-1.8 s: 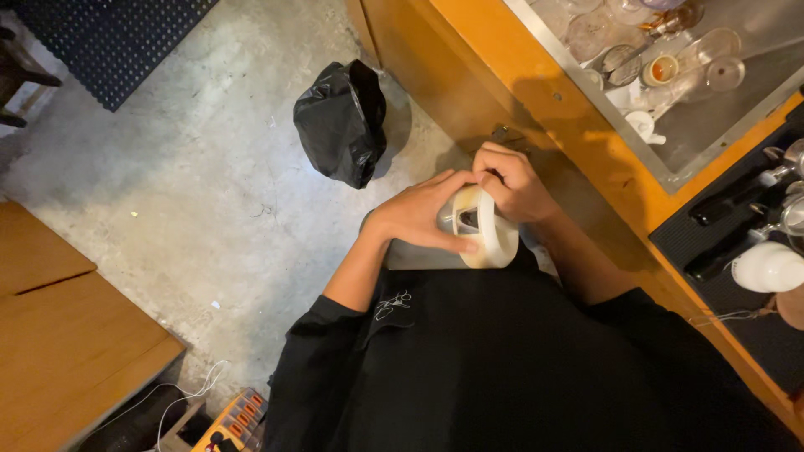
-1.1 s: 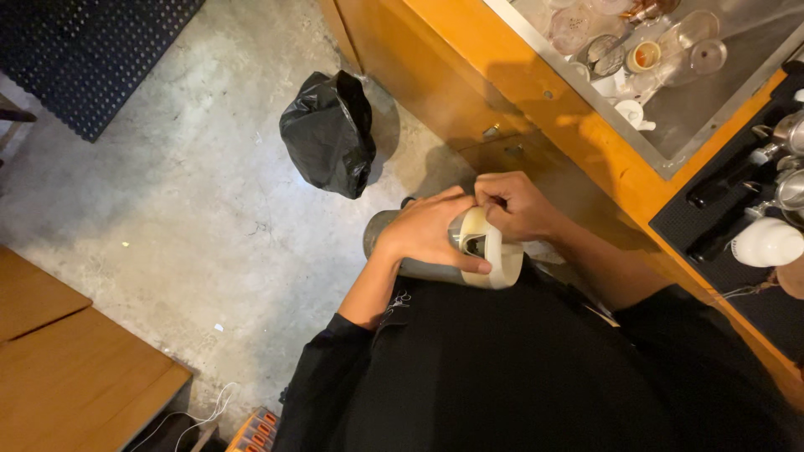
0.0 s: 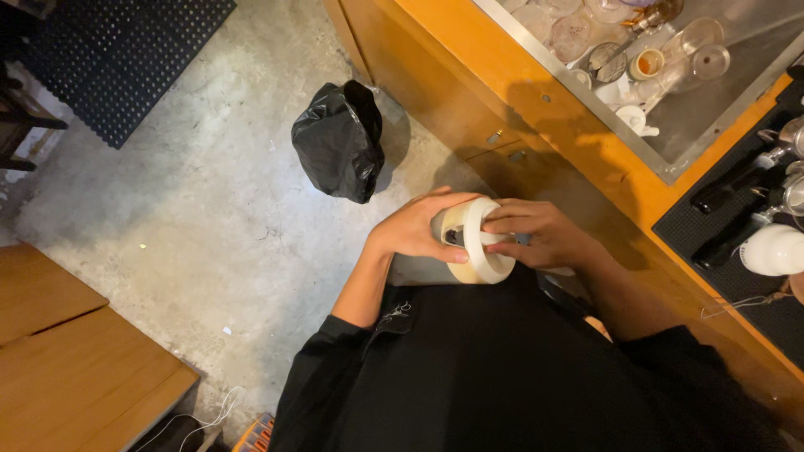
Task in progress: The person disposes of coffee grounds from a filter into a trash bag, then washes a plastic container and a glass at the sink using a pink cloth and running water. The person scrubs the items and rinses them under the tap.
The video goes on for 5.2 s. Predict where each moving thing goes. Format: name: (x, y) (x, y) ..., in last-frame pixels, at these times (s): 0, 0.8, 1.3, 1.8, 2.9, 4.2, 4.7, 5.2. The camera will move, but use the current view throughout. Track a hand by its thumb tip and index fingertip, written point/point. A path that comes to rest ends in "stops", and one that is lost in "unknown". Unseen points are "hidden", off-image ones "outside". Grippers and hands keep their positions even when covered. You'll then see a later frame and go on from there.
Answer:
clear plastic pitcher: (433, 249) (429, 249) (431, 249) (433, 244) (428, 234) (410, 168) (442, 174) (463, 142)
white pitcher lid: (481, 240) (485, 243) (489, 235) (491, 236) (475, 220) hidden (520, 83) (520, 83)
left hand: (468, 264)/(489, 199) (476, 268)/(488, 202) (483, 265)/(468, 209) (477, 264)/(476, 200) (456, 248)/(474, 176) (399, 200)/(395, 128) (414, 199)/(424, 134) (385, 154)/(369, 154)
right hand: (494, 251)/(485, 230) (513, 192)/(505, 201) (480, 182)/(482, 188) (495, 183)/(495, 187) (486, 232)/(482, 212) unknown

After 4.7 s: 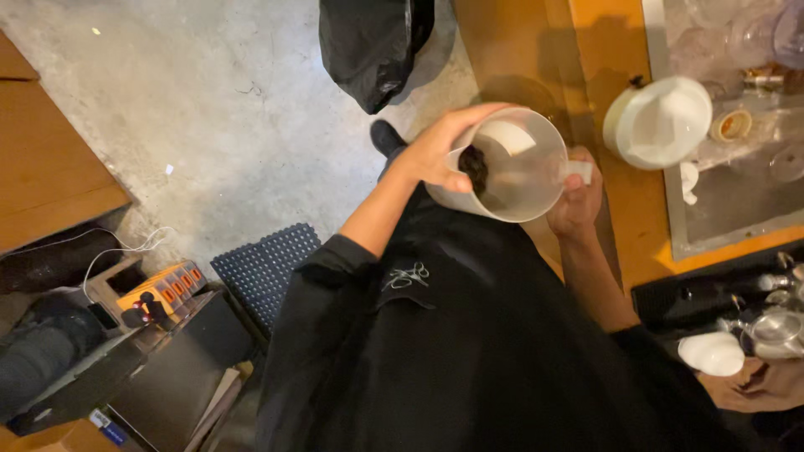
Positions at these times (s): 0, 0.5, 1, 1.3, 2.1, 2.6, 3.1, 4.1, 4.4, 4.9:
clear plastic pitcher: (502, 163) (520, 119) (457, 98) (367, 90) (395, 139) (402, 118) (410, 96) (400, 66) (453, 50) (527, 123)
black trash bag: (373, 48) (384, 54) (392, 63) (377, 38) (366, 35) (383, 33) (406, 31) (393, 35) outside outside
left hand: (468, 185)/(510, 109) (425, 79)/(406, 69) (362, 79)/(369, 66) (319, 69)/(327, 65) (328, 82)/(330, 35) (326, 56)/(329, 15) (331, 23)/(339, 0) (315, 37)/(326, 45) (386, 102)/(362, 41) (519, 160)/(510, 60)
right hand: (575, 177)/(561, 163) (512, 162)/(519, 159) (480, 131)/(484, 121) (395, 115)/(401, 114) (412, 90)/(416, 87) (403, 102)/(409, 104) (399, 97)/(407, 106) (443, 81)/(448, 98) (499, 107)/(487, 97) (546, 208)/(531, 190)

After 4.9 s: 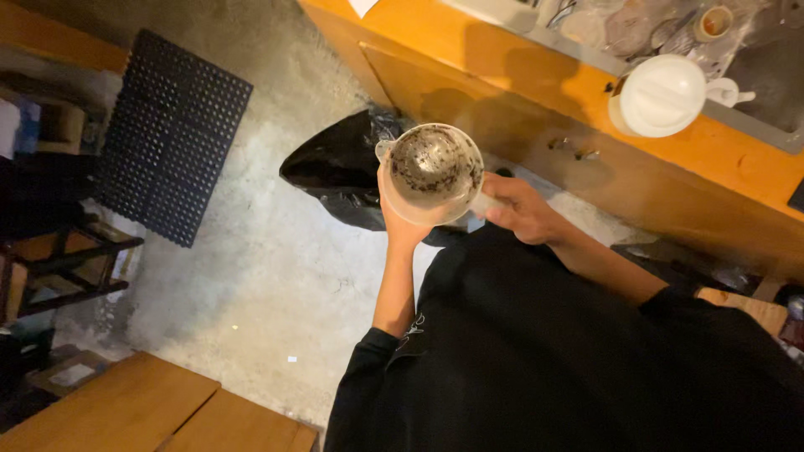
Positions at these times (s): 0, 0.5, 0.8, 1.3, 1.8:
clear plastic pitcher: (433, 172) (523, 79) outside outside outside
white pitcher lid: (658, 97) (663, 89) (786, 20) outside outside
left hand: (454, 193)/(389, 149) (533, 117)/(476, 30) (651, 57)/outside outside outside
right hand: (494, 213)/(479, 206) (661, 109)/(669, 78) outside outside outside

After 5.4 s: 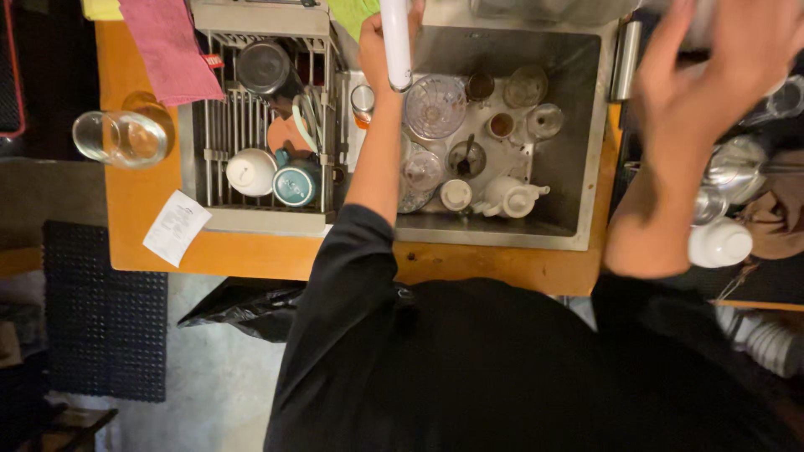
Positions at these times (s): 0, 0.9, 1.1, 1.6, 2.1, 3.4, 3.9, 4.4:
square plastic container with pink sponge: hidden (435, 205) (427, 202) (417, 205) (423, 207) (445, 191) (443, 192) (432, 223)
left hand: (412, 18)/(388, 25) (403, 246)/(384, 196) (397, 244)/(376, 199) (384, 243)/(374, 207) (387, 244)/(404, 220) (410, 227)/(391, 189) (410, 228)/(389, 187) (399, 241)/(384, 201)
right hand: (680, 24)/(688, 7) (463, 264)/(452, 266) (447, 288)/(442, 264) (473, 238)/(475, 214) (466, 238)/(464, 201) unknown

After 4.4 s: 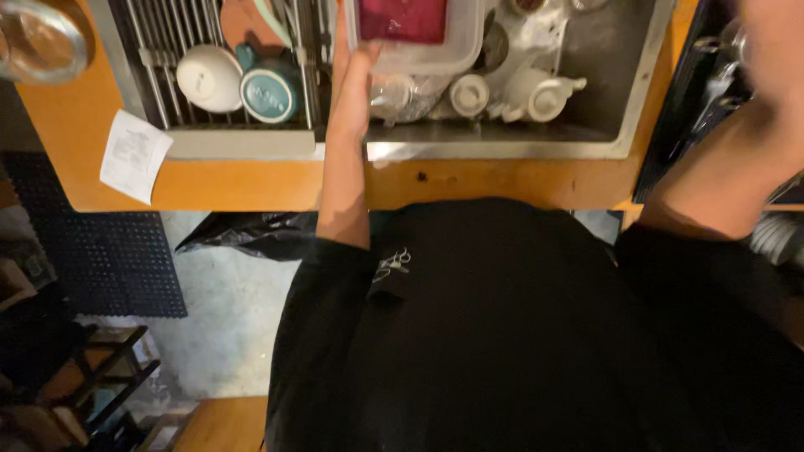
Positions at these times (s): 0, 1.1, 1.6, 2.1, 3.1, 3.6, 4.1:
square plastic container with pink sponge: (412, 28) (422, 58) (416, 54) (467, 115) (508, 165) (508, 159) (507, 154)
green dish soap pump bottle: hidden (598, 191) (591, 194) (572, 200) (569, 218) stops
left hand: (368, 51)/outside (375, 61)/(370, 20) (368, 57)/(364, 15) (408, 144)/(408, 88) (438, 208)/(449, 114) (445, 197)/(456, 109) (442, 191)/(453, 104)

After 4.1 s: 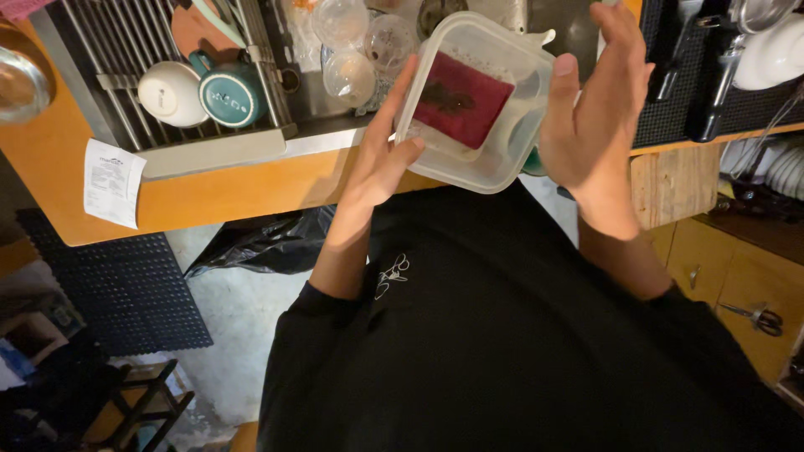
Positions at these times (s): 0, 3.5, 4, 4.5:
square plastic container with pink sponge: (472, 103) (452, 83) stops
left hand: (414, 150)/(412, 61) (401, 113)/(402, 38) stops

